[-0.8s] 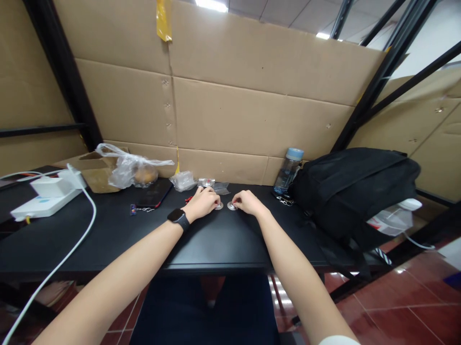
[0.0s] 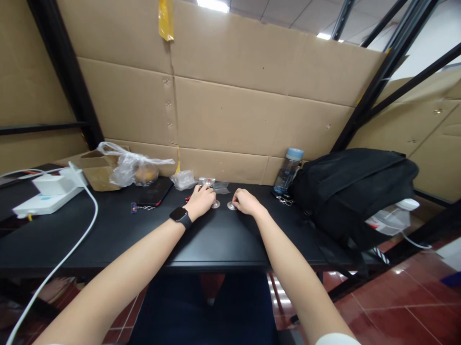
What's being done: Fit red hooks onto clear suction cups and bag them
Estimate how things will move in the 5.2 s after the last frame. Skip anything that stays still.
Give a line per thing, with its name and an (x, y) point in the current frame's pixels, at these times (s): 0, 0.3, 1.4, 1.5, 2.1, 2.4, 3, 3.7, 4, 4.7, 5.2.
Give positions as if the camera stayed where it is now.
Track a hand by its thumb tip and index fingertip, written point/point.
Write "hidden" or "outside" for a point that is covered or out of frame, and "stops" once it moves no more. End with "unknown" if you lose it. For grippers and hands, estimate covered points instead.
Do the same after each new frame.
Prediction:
clear suction cup with red hook: (215, 204) (219, 200) (220, 189) (221, 191) (228, 189) (229, 189) (233, 186) (235, 190) (240, 199) stops
clear suction cup with red hook: (231, 205) (230, 205) (223, 190) (224, 192) (230, 189) (232, 189) (235, 187) (237, 190) (242, 199) stops
small clear plastic bag: (221, 188) (221, 188) (221, 188) (221, 188) (221, 188) (221, 188) (227, 198) (228, 197) (225, 196) stops
left hand: (215, 199)/(213, 202) (216, 198)/(216, 201) (219, 190)/(219, 191) (220, 191)/(220, 192) (220, 203)/(222, 196) (221, 206)/(219, 204) (222, 210)/(224, 205) (223, 213)/(228, 208) stops
right hand: (234, 203)/(234, 205) (233, 203)/(232, 204) (224, 192)/(223, 185) (224, 192)/(223, 186) (231, 189)/(230, 182) (233, 189)/(232, 181) (235, 186)/(235, 180) (234, 198)/(235, 186) (238, 208)/(236, 203) (236, 209)/(235, 204) (234, 207)/(230, 205)

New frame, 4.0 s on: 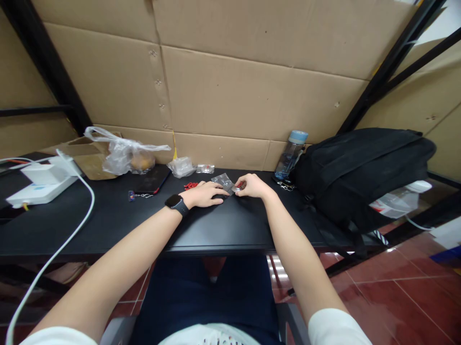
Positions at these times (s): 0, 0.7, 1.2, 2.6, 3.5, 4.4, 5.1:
clear suction cup with red hook: (240, 185) (240, 187) (236, 186) (233, 185) (226, 187) (226, 190) (224, 190)
small clear plastic bag: (224, 182) (223, 182) (222, 182) (230, 190) (227, 188) stops
left hand: (222, 201)/(229, 195) (222, 201)/(229, 195) (222, 201)/(229, 196) (220, 192)/(221, 190) (219, 188)/(222, 187) (216, 185)/(220, 179) (215, 187)/(219, 181)
right hand: (238, 194)/(236, 189) (236, 195)/(235, 190) (234, 193)/(230, 191) (234, 192)/(231, 185) (236, 188)/(230, 188) (234, 188)/(231, 179) (229, 192)/(232, 183)

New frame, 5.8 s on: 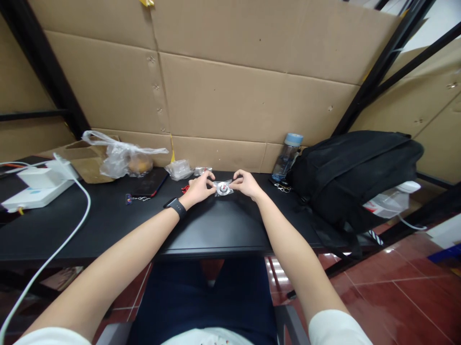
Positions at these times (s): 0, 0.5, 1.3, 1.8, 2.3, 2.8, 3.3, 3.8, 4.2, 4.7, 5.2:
small clear plastic bag: (223, 188) (224, 190) (223, 193) (222, 195) (221, 195) (220, 180) (215, 173) stops
clear suction cup: hidden hidden hidden hidden hidden hidden hidden (248, 186) (249, 188) (234, 181) (216, 176)
left hand: (215, 189)/(215, 180) (213, 191)/(214, 184) (214, 193)/(216, 190) (216, 196)/(216, 194) (215, 195)/(217, 194) (191, 174)/(194, 174) (202, 187)/(201, 187) (204, 189)/(203, 191) (207, 181)/(207, 182) (210, 182)/(210, 182) (213, 178)/(213, 180)
right hand: (228, 187)/(235, 180) (230, 190)/(233, 184) (233, 193)/(232, 188) (232, 195)/(230, 193) (226, 198)/(224, 192) (225, 188)/(222, 182) (222, 178)/(218, 173) (246, 193)/(242, 183) (249, 194)/(245, 184) (235, 189)/(233, 178) (215, 187)/(217, 174)

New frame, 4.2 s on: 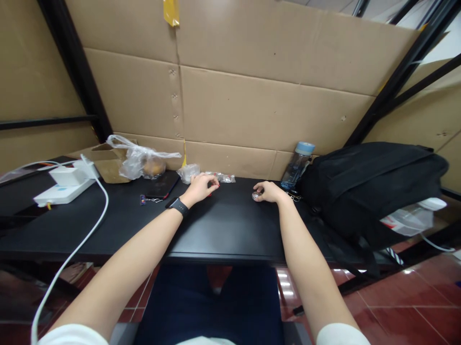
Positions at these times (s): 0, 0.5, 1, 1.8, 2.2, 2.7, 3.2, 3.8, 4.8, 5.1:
clear suction cup: (257, 195) (243, 188) (225, 182) (228, 184) (228, 183) (230, 188) (230, 197) (235, 202) stops
red hook: (215, 183) (218, 186) (223, 182) (224, 184) (225, 185) (227, 192) (233, 195) (237, 199) stops
clear suction cup: hidden hidden hidden hidden hidden hidden hidden (256, 199) (256, 196) (255, 189)
left hand: (217, 186)/(217, 187) (219, 188)/(220, 188) (223, 184)/(223, 185) (226, 184)/(226, 185) (225, 187)/(227, 186) (230, 201)/(230, 190) (216, 189)/(220, 186) (212, 195)/(210, 196) (218, 195)/(217, 197) (220, 189)/(219, 192)
right hand: (257, 201)/(253, 190) (243, 195)/(242, 184) (226, 192)/(227, 180) (229, 186)/(229, 186) (231, 189)/(231, 190) (233, 191)/(232, 192) (236, 193)/(236, 193) (250, 195)/(248, 190) (258, 201)/(253, 193) (254, 196)/(251, 189)

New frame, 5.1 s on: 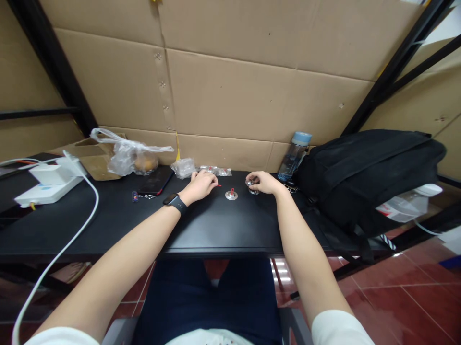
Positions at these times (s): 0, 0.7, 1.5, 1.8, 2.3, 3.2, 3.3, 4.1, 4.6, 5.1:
clear suction cup: (231, 196) (231, 196) (231, 196) (231, 196) (231, 196) (231, 196) (230, 195) (224, 175) (223, 179) (234, 174)
red hook: (233, 192) (233, 192) (233, 192) (233, 192) (233, 192) (234, 192) (234, 189) (228, 176) (226, 179) (238, 174)
clear suction cup: (251, 182) (227, 174) (226, 173) (225, 174) (224, 175) (221, 190) (219, 191) (221, 175) (221, 178) (232, 174)
red hook: (218, 186) (221, 174) (222, 174) (222, 175) (219, 176) (220, 187) (220, 188) (217, 174) (218, 178) (227, 175)
left hand: (216, 183)/(215, 186) (221, 176)/(222, 177) (223, 175)/(223, 175) (222, 176)/(223, 176) (222, 176)/(222, 177) (223, 187)/(221, 189) (221, 188)/(220, 189) (218, 174)/(218, 175) (220, 180)/(222, 180) (185, 170)/(183, 170)
right hand: (251, 189)/(247, 182) (228, 182)/(230, 169) (227, 183)/(228, 170) (226, 183)/(228, 171) (227, 178)/(227, 178) (229, 188)/(226, 183) (232, 195)/(228, 190) (226, 177)/(228, 178) (224, 182)/(222, 173) (228, 179)/(229, 171)

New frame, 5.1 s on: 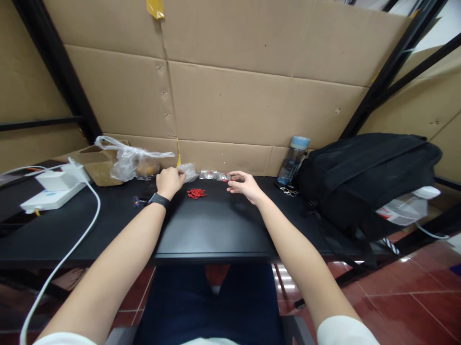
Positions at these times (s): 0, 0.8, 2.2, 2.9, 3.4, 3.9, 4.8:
clear suction cup: (233, 178) (236, 175) (241, 193) (235, 191) hidden hidden hidden
red hook: (237, 178) hidden (242, 192) hidden hidden hidden hidden
clear suction cup: (231, 178) (234, 175) (239, 194) (233, 192) hidden hidden hidden
small clear plastic bag: hidden (188, 169) (227, 190) (224, 190) (227, 194) stops
left hand: (185, 175)/(183, 175) (183, 168)/(181, 169) (223, 207)/(233, 203) (226, 209)/(233, 205) (225, 211)/(231, 208) (218, 200)/(225, 191) (221, 194)/(222, 185)
right hand: (228, 184)/(229, 175) (233, 179)/(234, 171) (239, 206)/(240, 199) (233, 200)/(230, 192) (229, 192)/(229, 183) (237, 200)/(231, 192) (235, 194)/(231, 184)

